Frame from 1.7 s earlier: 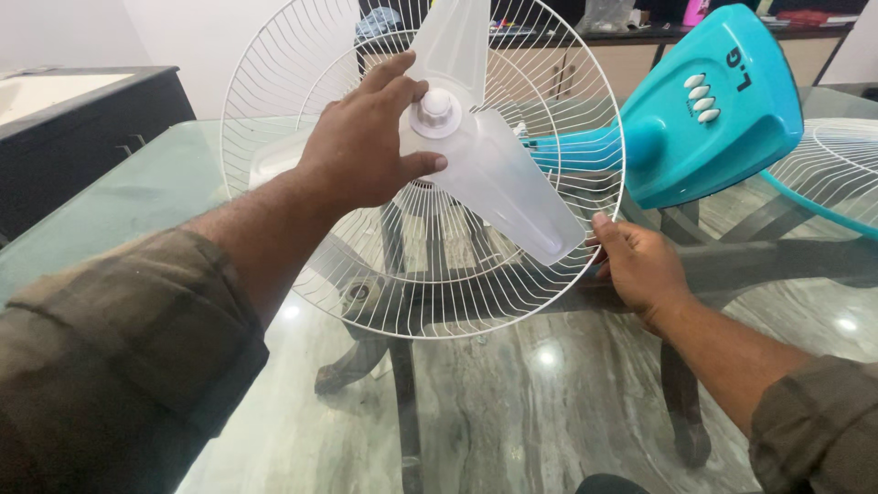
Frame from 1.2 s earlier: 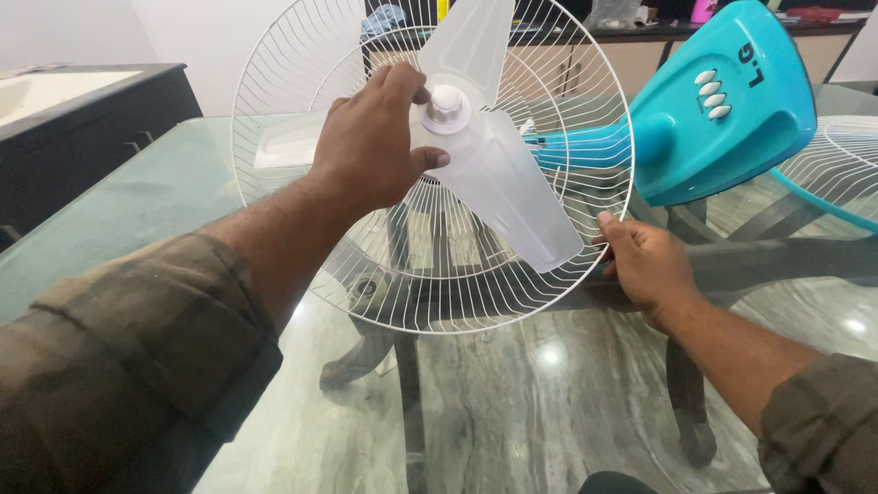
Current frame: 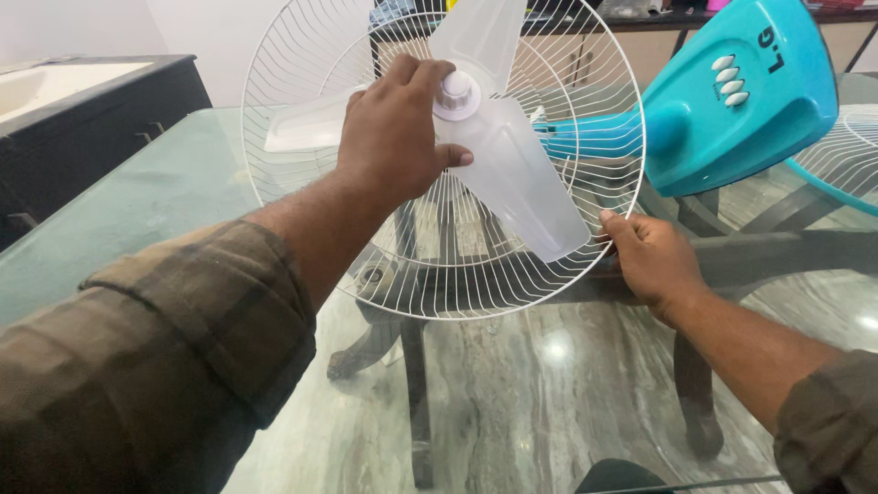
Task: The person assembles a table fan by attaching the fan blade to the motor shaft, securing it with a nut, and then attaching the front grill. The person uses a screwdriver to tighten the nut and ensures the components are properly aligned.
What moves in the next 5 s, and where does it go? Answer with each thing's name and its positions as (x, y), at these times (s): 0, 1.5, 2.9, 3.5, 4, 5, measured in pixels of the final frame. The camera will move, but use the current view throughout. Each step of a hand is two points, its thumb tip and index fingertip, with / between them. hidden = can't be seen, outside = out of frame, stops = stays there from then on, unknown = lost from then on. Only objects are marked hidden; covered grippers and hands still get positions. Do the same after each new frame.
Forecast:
left hand: (473, 165)/(441, 66) (468, 152)/(437, 48) (453, 105)/(468, 51) (463, 106)/(447, 70) (451, 107)/(462, 64) (430, 127)/(390, 80)

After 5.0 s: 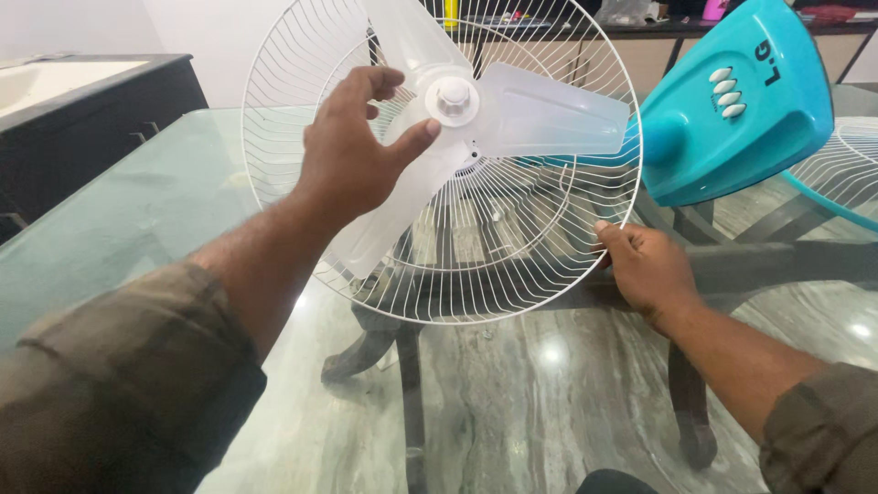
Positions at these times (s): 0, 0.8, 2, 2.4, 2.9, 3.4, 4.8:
turquoise table fan with white rear grill: (545, 143) (548, 141) (548, 140) (533, 139) (521, 139) (516, 137) (533, 138)
translucent three-wing fan blade: (451, 108) (453, 103) (455, 100) (436, 92) (418, 87) (415, 88) (438, 92)
white plastic blade nut: (453, 93) (457, 89) (459, 84) (438, 76) (417, 69) (416, 74) (440, 79)
left hand: (434, 132)/(395, 84) (323, 237)/(306, 235) (344, 251)/(312, 228) (335, 245)/(287, 210) (342, 253)/(271, 217) (338, 253)/(266, 223) (347, 253)/(297, 222)
right hand: (601, 224)/(599, 255) (605, 221)/(599, 257) (586, 237)/(587, 252) (564, 222)/(550, 242) (543, 208)/(528, 233) (542, 224)/(536, 244) (578, 241)/(616, 197)

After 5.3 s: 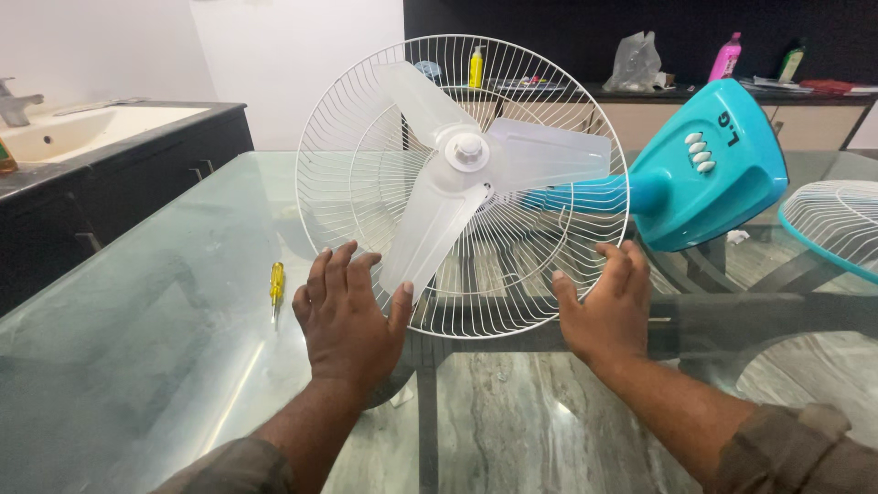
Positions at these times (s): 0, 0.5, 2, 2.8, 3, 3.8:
left hand: (404, 291)/(371, 257) (397, 222)/(376, 183) (484, 170)/(462, 149) (484, 165)/(459, 149) (477, 170)/(475, 147) (479, 166)/(470, 144)
right hand: (559, 281)/(607, 244) (559, 277)/(561, 229) (559, 217)/(590, 160) (510, 322)/(500, 297) (540, 269)/(540, 234) (554, 247)/(586, 197)

